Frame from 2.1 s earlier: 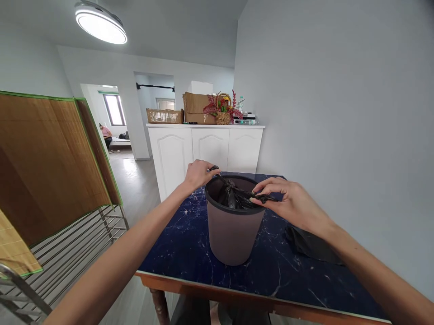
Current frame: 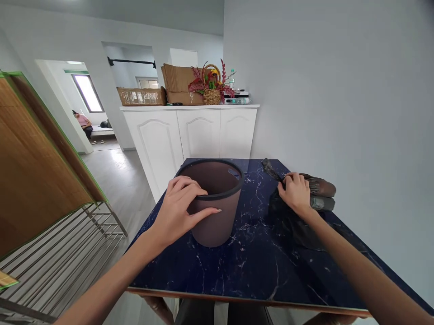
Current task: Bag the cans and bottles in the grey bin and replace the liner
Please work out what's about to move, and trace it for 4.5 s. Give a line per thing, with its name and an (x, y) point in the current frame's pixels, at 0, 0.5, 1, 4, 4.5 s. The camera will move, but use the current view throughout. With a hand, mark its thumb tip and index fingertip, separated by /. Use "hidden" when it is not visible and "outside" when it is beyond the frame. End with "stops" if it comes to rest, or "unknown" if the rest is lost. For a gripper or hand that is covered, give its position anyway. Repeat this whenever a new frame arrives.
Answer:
filled black trash bag: (311, 191) (295, 192) stops
empty black bin liner: (309, 233) (309, 233) (309, 233) (161, 255) (122, 259)
left hand: (218, 208)/(207, 198) (191, 211)/(177, 190) (187, 232)/(176, 215) unknown
right hand: (281, 182)/(282, 183) (279, 215)/(280, 204) (288, 247)/(289, 226) (171, 226)/(174, 213) (159, 228)/(151, 245)

